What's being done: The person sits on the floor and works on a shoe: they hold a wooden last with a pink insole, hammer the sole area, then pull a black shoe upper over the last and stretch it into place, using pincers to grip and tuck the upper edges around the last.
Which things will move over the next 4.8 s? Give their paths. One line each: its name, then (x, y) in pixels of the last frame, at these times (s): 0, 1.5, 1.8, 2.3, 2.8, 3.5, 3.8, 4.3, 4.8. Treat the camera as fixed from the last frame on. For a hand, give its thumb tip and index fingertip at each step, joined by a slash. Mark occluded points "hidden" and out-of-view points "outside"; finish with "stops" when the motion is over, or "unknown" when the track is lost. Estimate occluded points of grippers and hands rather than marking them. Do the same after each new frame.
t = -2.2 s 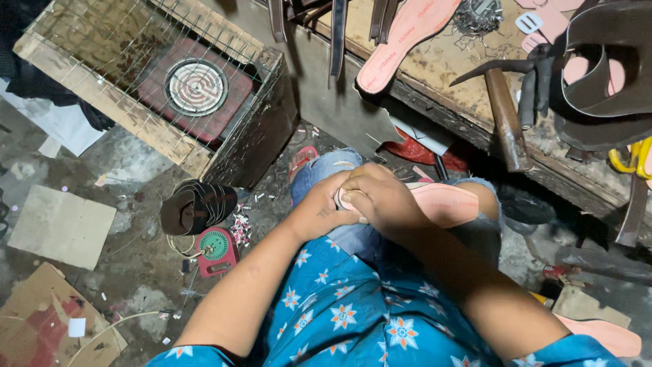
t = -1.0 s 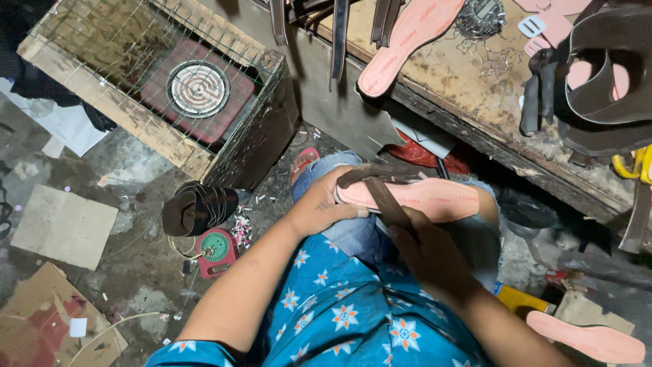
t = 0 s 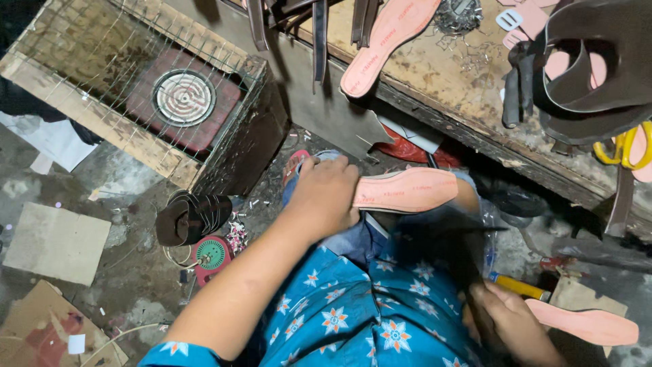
wooden shoe last with pink insole: (385, 192) (342, 225) (340, 227) (377, 193) (367, 191) (372, 198) stops
wooden-handled cobbler's hammer: (464, 267) hidden hidden (436, 308) stops
left hand: (350, 212)/(348, 185) (340, 158)/(363, 157) (337, 164)/(362, 162) (379, 232)/(380, 167) (402, 243)/(421, 201) (407, 242)/(416, 211) stops
right hand: (478, 300)/(465, 303) (375, 180)/(372, 147) (371, 182)/(368, 159) (451, 235)/(448, 202) (431, 233)/(437, 210) (473, 101)/(468, 88) (469, 83)/(458, 70) (470, 83)/(466, 75) (463, 86)/(457, 75)

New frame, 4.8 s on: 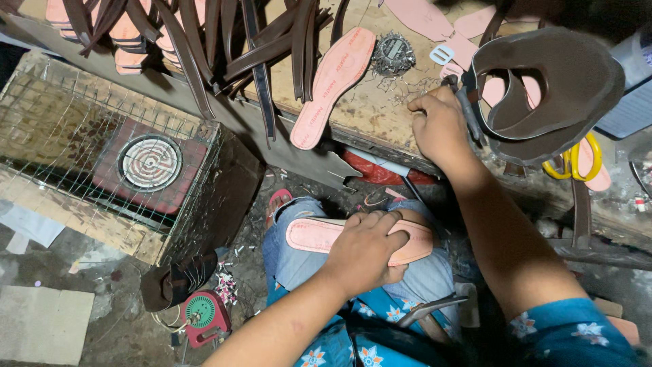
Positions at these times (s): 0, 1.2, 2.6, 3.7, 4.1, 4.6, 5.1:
right hand: (419, 116)/(411, 108) (422, 110)/(414, 100) (430, 129)/(422, 119) (419, 122)/(419, 115) (424, 117)/(420, 109) (410, 104)/(415, 103) (402, 97)/(414, 94)

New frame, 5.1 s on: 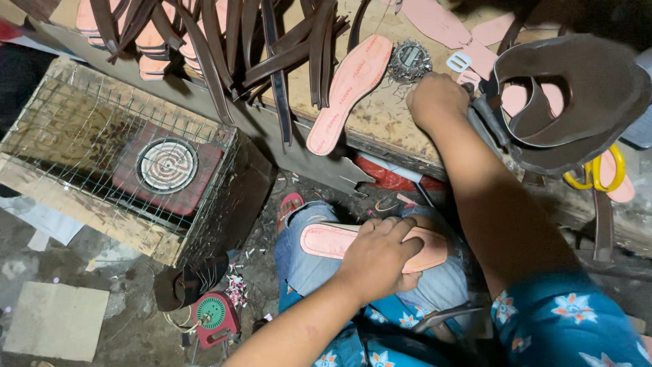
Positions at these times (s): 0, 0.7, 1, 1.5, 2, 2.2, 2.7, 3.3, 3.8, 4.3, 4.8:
wooden shoe last with pink insole: (373, 245) (368, 239) (365, 238) (365, 238) (365, 241) (364, 241) (366, 237) stops
wooden-handled cobbler's hammer: (446, 328) (446, 328) (446, 328) (446, 328) (446, 328) (446, 328) (446, 328) (475, 320) (462, 284) (485, 290) (565, 339)
left hand: (413, 279)/(416, 248) (414, 271)/(414, 241) (414, 272)/(410, 234) (414, 271)/(406, 237) (414, 280)/(411, 238) (413, 278)/(412, 239) (413, 272)/(415, 235) (412, 268)/(410, 232) (411, 270)/(409, 235) (407, 256)/(404, 232) (406, 256)/(404, 230)
right hand: (420, 93)/(431, 91) (442, 199)/(433, 191) (430, 246)/(430, 243) (424, 249)/(426, 244) (423, 252)/(422, 250) (424, 253)/(422, 251) (425, 248)/(430, 232) (474, 347)/(469, 334) (453, 307)/(460, 280) (466, 314)/(464, 313) (495, 337)/(491, 326)

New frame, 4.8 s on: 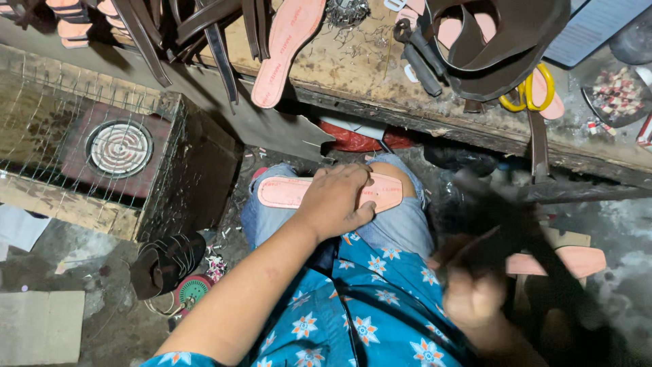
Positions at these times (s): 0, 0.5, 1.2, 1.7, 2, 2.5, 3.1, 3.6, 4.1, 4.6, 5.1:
wooden shoe last with pink insole: (329, 192) (329, 189) (273, 217) (272, 221) (272, 219) (270, 219) (274, 246) (279, 253) (283, 261) (286, 269) (285, 275)
wooden-handled cobbler's hammer: (499, 245) (432, 273) (414, 303) stops
yellow-handled scissors: (528, 90) (528, 90) (528, 90) (528, 80) (557, 101) (438, 207) (288, 215) (304, 220) (316, 216) (335, 238) (336, 237)
left hand: (369, 208)/(365, 184) (368, 204)/(370, 175) (267, 185)/(267, 158) (263, 183)/(263, 156) (264, 182)/(268, 151) (236, 149)/(250, 132) (258, 178)/(277, 149) (271, 196)/(292, 167) (297, 218)/(314, 186) (299, 239)/(318, 207) (311, 249)/(327, 213)
right hand: (452, 266)/(449, 259) (432, 299)/(427, 284) (523, 109)/(532, 102) (523, 59)/(545, 71) (557, 97)/(547, 114) (451, 211)/(447, 196) (316, 223)/(317, 167) (333, 237)/(335, 191) (353, 249)/(357, 180) (375, 243)/(371, 216) (376, 261)/(383, 198)

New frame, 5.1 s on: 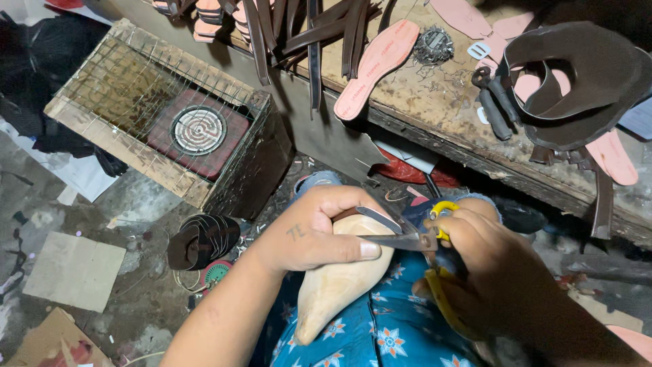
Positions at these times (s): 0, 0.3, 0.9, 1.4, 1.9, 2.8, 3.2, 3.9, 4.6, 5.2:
wooden shoe last with pink insole: (343, 273) (343, 279) (345, 290) (346, 291) (317, 251) (279, 241) (278, 256) (288, 230) (324, 232) (319, 189)
yellow-handled scissors: (426, 242) (435, 253) (435, 263) (444, 263) (501, 176) (352, 223) (398, 214) (624, 211) (594, 196) (594, 196)
left hand: (372, 255)/(390, 228) (373, 263)/(390, 235) (382, 285)/(400, 259) (383, 287)/(403, 261) (328, 211)/(332, 195) (291, 239)/(291, 166) (235, 232)/(293, 170) (269, 229)/(274, 164) (273, 177)/(305, 137) (335, 264)/(282, 220)
right hand: (418, 285)/(436, 229) (426, 292)/(461, 278) (438, 293)/(464, 292) (452, 283)/(472, 283) (508, 199)/(534, 178) (363, 246)/(354, 235) (404, 229)/(399, 219) (609, 230)/(648, 244) (410, 215)/(382, 219) (334, 223)/(340, 207)

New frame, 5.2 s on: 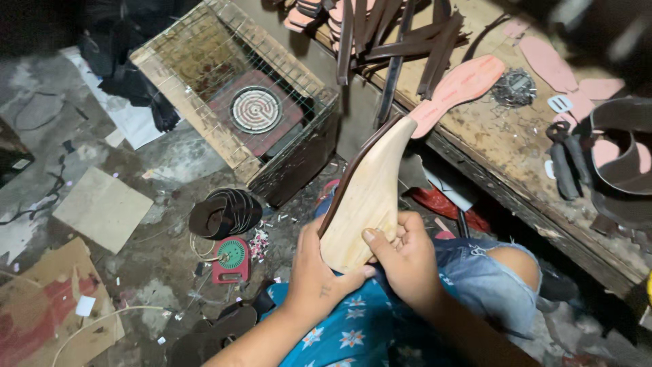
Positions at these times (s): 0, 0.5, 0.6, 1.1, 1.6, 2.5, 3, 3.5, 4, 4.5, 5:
wooden shoe last with pink insole: (367, 199) (214, 171) (201, 182) (202, 196) (224, 150) (344, 252) (356, 236) (340, 234) (385, 218) (439, 240) (435, 236)
wooden-handled cobbler's hammer: outside outside outside outside outside (486, 294) (390, 224) (421, 246) (471, 269) (586, 308) (573, 331)
left hand: (366, 274)/(325, 218) (204, 187)/(227, 181) (184, 182)/(211, 179) (175, 188)/(214, 191) (230, 223)/(210, 197) (354, 290)/(337, 218) (355, 261)/(353, 210) (333, 193)/(335, 209) (392, 173)/(389, 193) (474, 279)/(499, 243) (456, 267)/(485, 233)
right hand: (372, 235)/(380, 220) (438, 248)/(438, 237) (457, 255)/(458, 246) (464, 264)/(464, 256) (490, 286)/(501, 283) (474, 305)/(475, 277) (388, 248)/(376, 203) (397, 260)/(399, 244) (436, 279)/(448, 269) (519, 297)/(524, 289) (520, 332)/(536, 312)

